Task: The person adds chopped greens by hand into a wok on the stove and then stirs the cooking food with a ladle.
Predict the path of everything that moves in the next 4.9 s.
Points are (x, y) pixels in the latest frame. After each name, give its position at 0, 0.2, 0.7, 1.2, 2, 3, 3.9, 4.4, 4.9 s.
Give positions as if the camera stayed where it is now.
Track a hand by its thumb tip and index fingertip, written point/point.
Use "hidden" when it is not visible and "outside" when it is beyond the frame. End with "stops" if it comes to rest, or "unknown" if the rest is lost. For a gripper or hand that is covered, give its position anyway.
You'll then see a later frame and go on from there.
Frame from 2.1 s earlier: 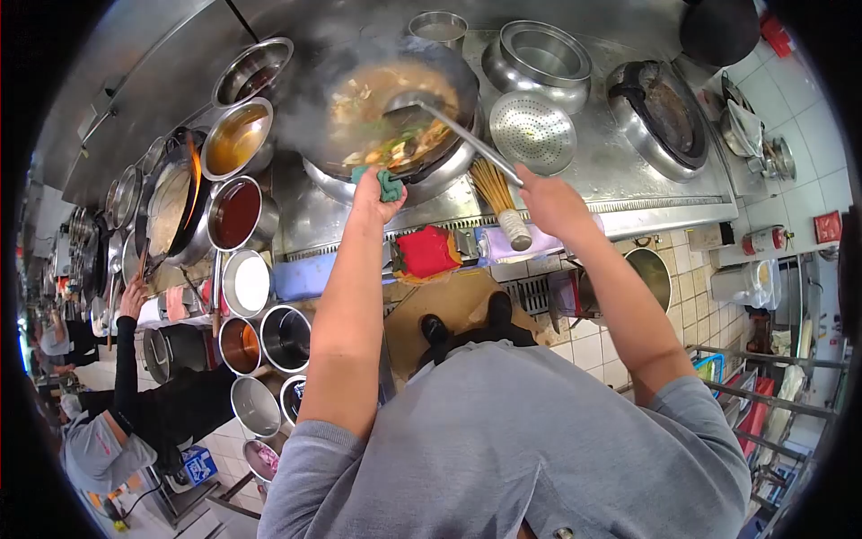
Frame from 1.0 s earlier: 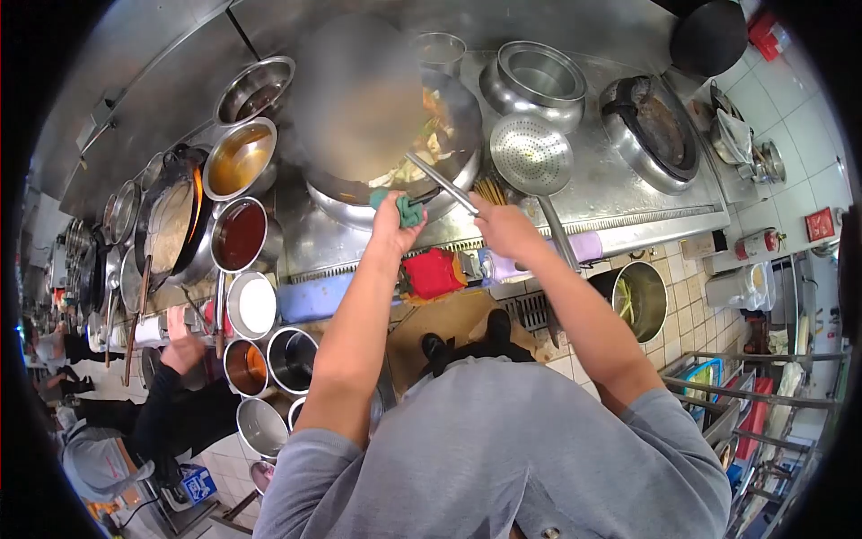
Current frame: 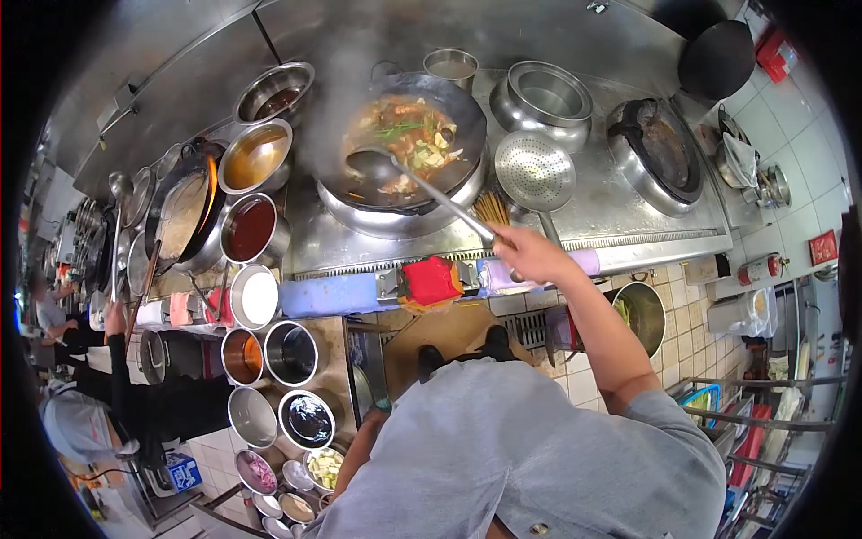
long steel ladle with wooden handle: (434, 193) (471, 149) (459, 129) (414, 169) (464, 190) (462, 181) (566, 249) stops
green cloth: (384, 404) (388, 393) (388, 382) (392, 393) (392, 368) (395, 390) (431, 437) (427, 451) (437, 469)
left hand: (392, 412)/(389, 408) (396, 402)/(392, 402) (398, 393)/(391, 390) (402, 404)/(393, 404) (397, 387)/(390, 385) (397, 406)/(392, 403) (444, 451)/(429, 439) (434, 464)/(416, 452) (442, 481)/(429, 468)
right hand: (502, 251)/(494, 228) (513, 216)/(509, 195) (487, 183)/(483, 177) (494, 207)/(476, 185) (542, 274)/(534, 242) (500, 263)/(495, 246) (589, 348)/(578, 349) (550, 451)/(547, 453) (518, 430)/(516, 427)

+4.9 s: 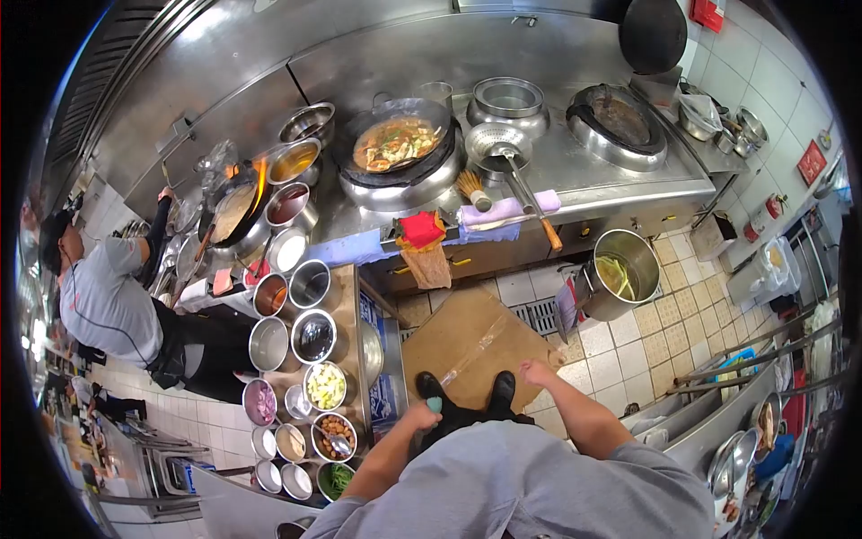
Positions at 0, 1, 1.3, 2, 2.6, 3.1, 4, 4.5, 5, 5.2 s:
green cloth: (434, 404) (419, 432) (417, 424) (413, 436) stops
left hand: (438, 416)/(427, 407) (424, 445)/(415, 441) (422, 435)/(409, 431) (417, 448)/(410, 444) (419, 440)/(409, 437) (418, 443)/(407, 439) (421, 442)/(411, 439) stops
right hand: (519, 371)/(517, 369) (549, 411)/(547, 412) (539, 399)/(537, 402) stops

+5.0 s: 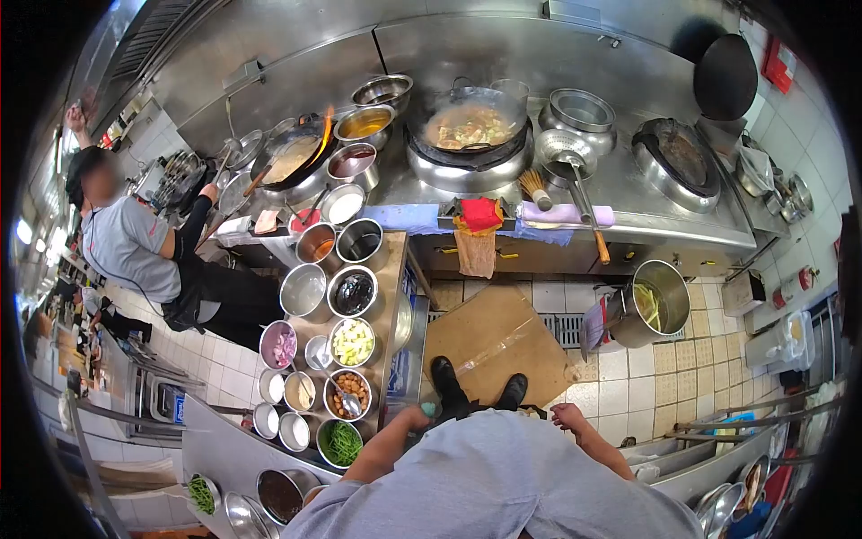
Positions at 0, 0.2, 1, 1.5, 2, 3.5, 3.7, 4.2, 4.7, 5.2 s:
green cloth: (428, 410) (427, 410) (428, 411) (425, 413) (425, 405) (428, 411) (426, 410) (425, 411) (432, 384) (441, 355)
left hand: (433, 420)/(421, 416) (433, 425)/(422, 419) (431, 431)/(423, 425) (428, 430)/(421, 426) (428, 420)/(419, 416) (432, 427)/(423, 424) (430, 427)/(422, 424) (425, 429)/(419, 425) (435, 400)/(422, 398) (449, 367)/(438, 368)

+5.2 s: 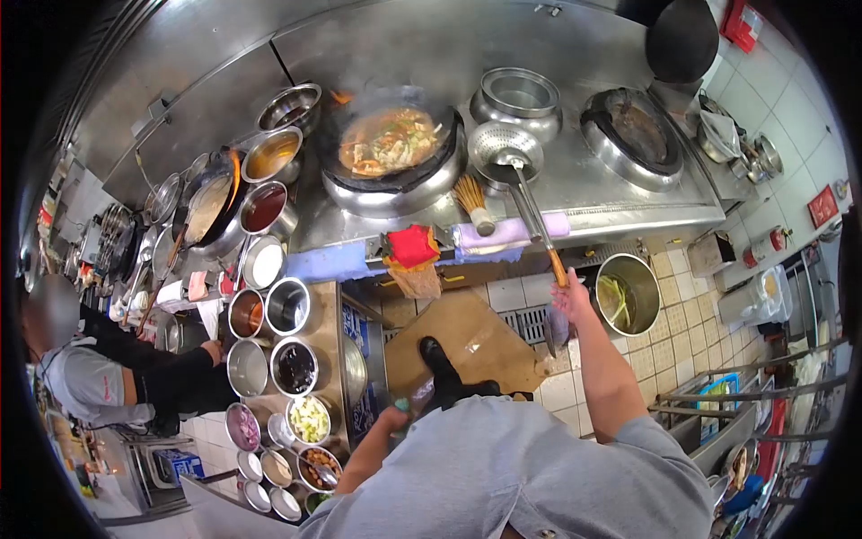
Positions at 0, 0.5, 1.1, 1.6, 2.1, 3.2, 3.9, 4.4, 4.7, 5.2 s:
long steel ladle with wooden handle: (535, 216) (492, 141) (424, 150) (401, 143) (454, 143) (437, 136) (404, 137) (419, 143) (433, 141) (408, 130)
green cloth: (401, 404) (389, 364) (388, 371) (396, 374) (393, 379) hidden hidden hidden hidden hidden
left hand: (411, 417)/(402, 416) (390, 382)/(386, 380) (396, 384)/(394, 387) stops
right hand: (572, 273)/(558, 282) (504, 194)/(505, 191) (445, 155)/(444, 154) (425, 154)/(419, 145) (520, 146)/(500, 132) (464, 169)/(466, 158) (417, 162)/(422, 152) (425, 168)/(424, 164) (432, 177)/(440, 162) (415, 161)/(419, 148)

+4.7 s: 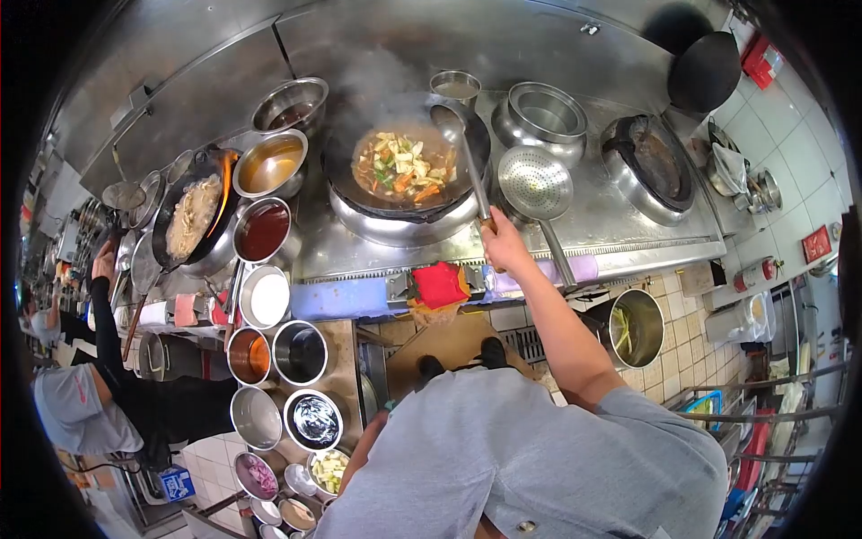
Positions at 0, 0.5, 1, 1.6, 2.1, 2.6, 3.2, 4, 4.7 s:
long steel ladle with wooden handle: (471, 171) (446, 156) (426, 160) (416, 149) (431, 148) (433, 161) (458, 201) (574, 244) (568, 262)
green cloth: hidden hidden (389, 405) (391, 401) hidden hidden (388, 399) (407, 454) (449, 463)
right hand: (484, 226)/(491, 206) (469, 208)/(470, 188) (452, 213)/(455, 190) (445, 196)/(447, 176) (455, 191)/(457, 173) (467, 200)/(466, 179) (513, 256)/(507, 226) (600, 307)/(604, 284) (522, 467)/(516, 462)

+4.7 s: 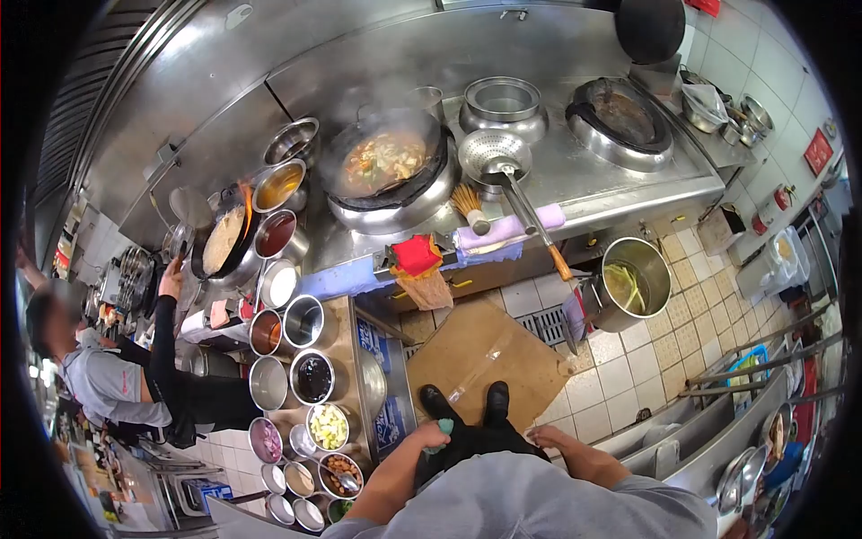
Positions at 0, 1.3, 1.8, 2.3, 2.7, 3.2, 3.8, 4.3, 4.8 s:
green cloth: (444, 426) (414, 472) (412, 486) (406, 459) (409, 474) stops
left hand: (448, 439)/(439, 431) (406, 472)/(404, 463) (405, 481)/(405, 477) (414, 470)/(397, 458) (418, 485)/(404, 474) (420, 477)/(411, 472) (419, 486)/(413, 484) stops

